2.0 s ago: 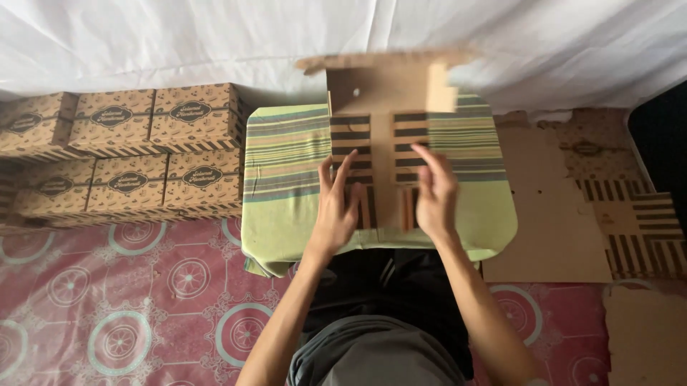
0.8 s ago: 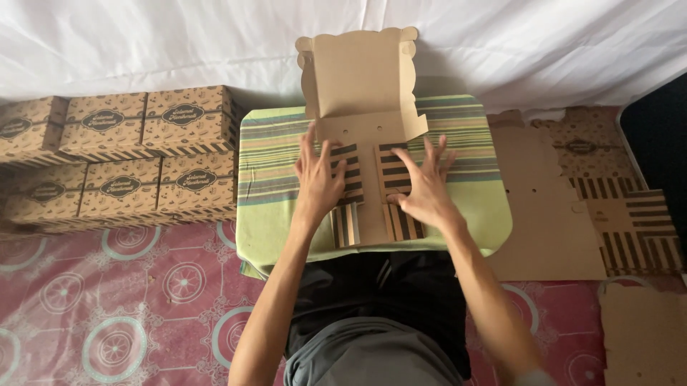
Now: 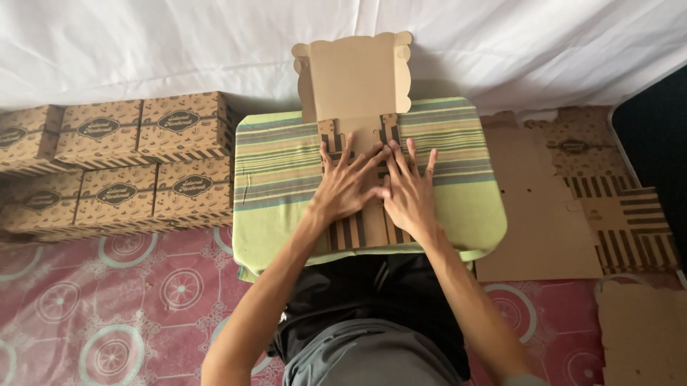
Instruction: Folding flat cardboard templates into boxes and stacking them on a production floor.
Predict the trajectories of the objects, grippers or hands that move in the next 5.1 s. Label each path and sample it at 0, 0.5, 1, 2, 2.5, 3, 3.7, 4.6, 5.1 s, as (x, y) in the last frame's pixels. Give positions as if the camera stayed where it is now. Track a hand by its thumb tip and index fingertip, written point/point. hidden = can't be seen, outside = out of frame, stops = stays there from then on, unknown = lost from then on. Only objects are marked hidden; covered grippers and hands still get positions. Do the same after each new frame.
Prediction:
left hand: (391, 193)/(386, 150) (391, 223)/(376, 154) (392, 221)/(374, 161) (349, 173)/(361, 142) (343, 188)/(337, 159) (341, 151)/(337, 124) (334, 167)/(334, 140) (320, 192)/(317, 163) (333, 266)/(333, 222)
right hand: (385, 179)/(386, 150) (387, 170)/(389, 141) (408, 244)/(401, 207) (364, 168)/(372, 143) (349, 223)/(347, 156) (345, 223)/(347, 154) (344, 223)/(347, 155) (424, 163)/(425, 161) (435, 235)/(407, 195)

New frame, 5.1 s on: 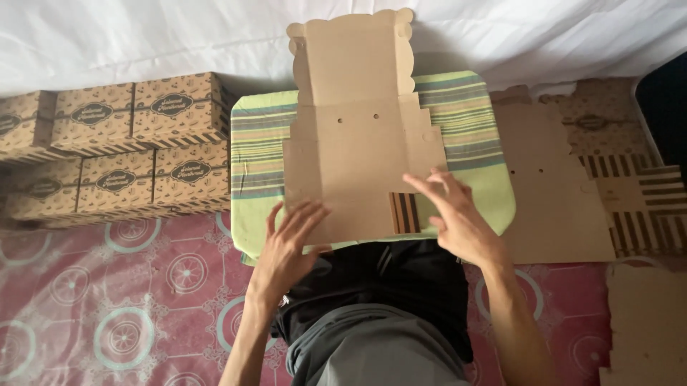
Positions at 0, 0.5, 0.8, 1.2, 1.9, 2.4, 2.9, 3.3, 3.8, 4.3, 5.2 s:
brown cardboard box template with striped sides and scalloped lid: (361, 135) (352, 138) (351, 139) (352, 140) (355, 144) stops
left hand: (332, 251)/(331, 207) (324, 214)/(315, 220) (319, 215)/(298, 214) (299, 201)/(284, 199) (298, 201)/(285, 191) (335, 209)/(328, 208) (328, 207)/(333, 197) (327, 225)/(335, 209) (308, 211)/(309, 196) (415, 230)/(417, 199) (309, 234)/(270, 189)
right hand: (437, 219)/(407, 178) (415, 230)/(389, 179) (426, 207)/(422, 186) (421, 191)/(444, 200) (429, 184)/(438, 185) (401, 218)/(394, 186) (368, 229)/(372, 194) (393, 243)/(391, 195) (363, 249)/(345, 197) (447, 247)/(439, 188) (437, 202)/(470, 155)

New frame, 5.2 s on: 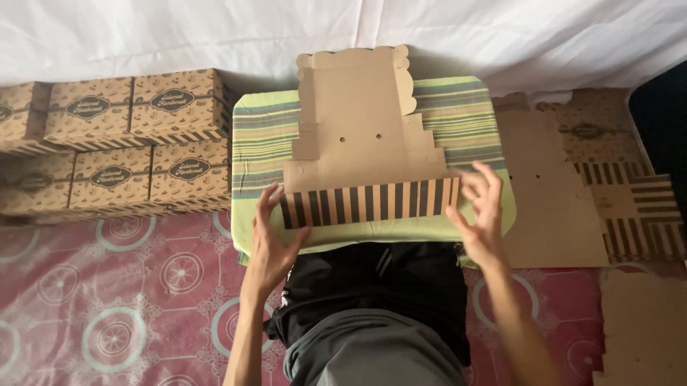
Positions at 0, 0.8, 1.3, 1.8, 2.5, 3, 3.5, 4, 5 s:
left hand: (311, 233)/(272, 186) (317, 217)/(290, 186) (296, 208)/(298, 185) (311, 205)/(300, 181) (321, 201)/(304, 177) (323, 202)/(307, 176) (322, 203)/(307, 174) (320, 203)/(306, 176) (323, 208)/(317, 197)
right hand: (440, 203)/(473, 158) (445, 200)/(453, 182) (410, 210)/(417, 189) (331, 214)/(319, 201) (338, 210)/(321, 201) (340, 211)/(321, 201) (338, 212)/(321, 202) (335, 214)/(323, 202) (321, 211)/(321, 216)

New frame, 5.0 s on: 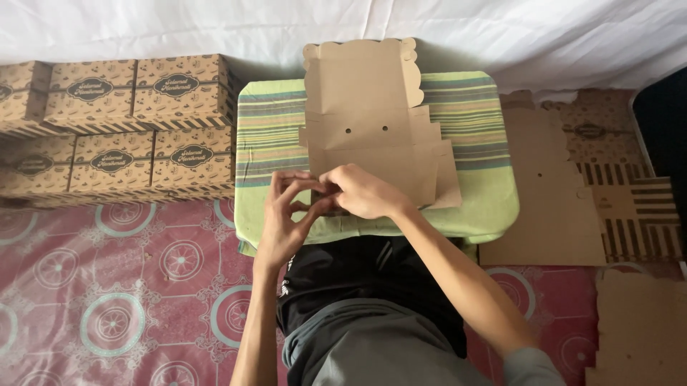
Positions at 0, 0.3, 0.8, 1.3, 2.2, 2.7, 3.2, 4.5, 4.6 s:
left hand: (331, 200)/(325, 189) (329, 203)/(332, 201) (354, 204)/(359, 202) (417, 216)/(435, 195) (412, 216)/(433, 190) (414, 215)/(434, 187) (418, 214)/(432, 190) (420, 213)/(436, 183) (423, 206)/(435, 183)
right hand: (328, 203)/(328, 208) (350, 200)/(339, 201) (464, 222)/(454, 198) (434, 224)/(431, 196) (452, 200)/(468, 173) (436, 191)/(451, 174) (437, 195)/(439, 184) (434, 188)/(432, 182) (433, 189)/(433, 183)

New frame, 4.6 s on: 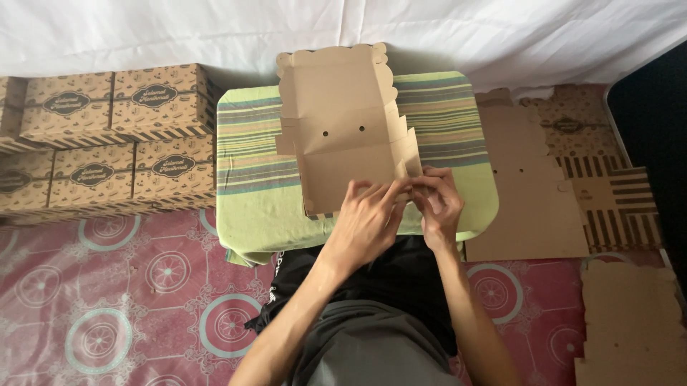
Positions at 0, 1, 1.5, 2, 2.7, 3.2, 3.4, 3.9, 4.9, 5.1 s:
left hand: (401, 206)/(411, 182) (387, 188)/(387, 149) (397, 186)/(389, 145) (308, 177)/(278, 123) (295, 129)/(314, 135) (318, 138)/(294, 115) (315, 135)/(286, 105) (310, 124)/(309, 102) (313, 136)/(302, 90) (314, 135)/(305, 87)
right hand: (411, 188)/(410, 182) (407, 195)/(404, 183) (405, 194)/(401, 183) (382, 169)/(397, 119) (399, 127)/(377, 104) (387, 118)/(378, 108) (390, 126)/(385, 102) (391, 126)/(368, 99) (368, 124)/(365, 99) (368, 113)/(367, 89)

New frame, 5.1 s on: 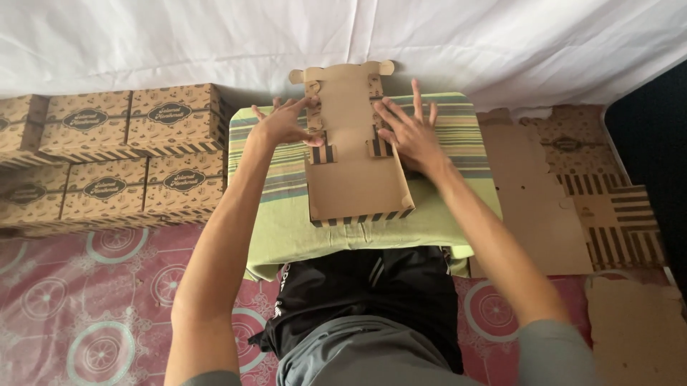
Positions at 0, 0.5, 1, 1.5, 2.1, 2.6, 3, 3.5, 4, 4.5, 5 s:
brown cardboard box template with striped sides and scalloped lid: (352, 149) (350, 153) (353, 149) (352, 145) (357, 157) stops
left hand: (323, 148)/(316, 104) (317, 151)/(317, 97) (323, 146)/(313, 96) (293, 156)/(297, 146) (313, 163)/(309, 132) (314, 159)/(302, 126) (393, 170)/(400, 140) (398, 169)/(398, 153) (405, 158)/(399, 150) (396, 157)/(392, 144) (399, 154)/(392, 148)
right hand: (376, 128)/(375, 105) (367, 110)/(372, 84) (390, 112)/(389, 82) (419, 153)/(409, 138) (404, 143)/(399, 128) (406, 144)/(402, 138) (407, 141)/(398, 142) (418, 147)/(419, 143) (418, 150)/(415, 147) stops

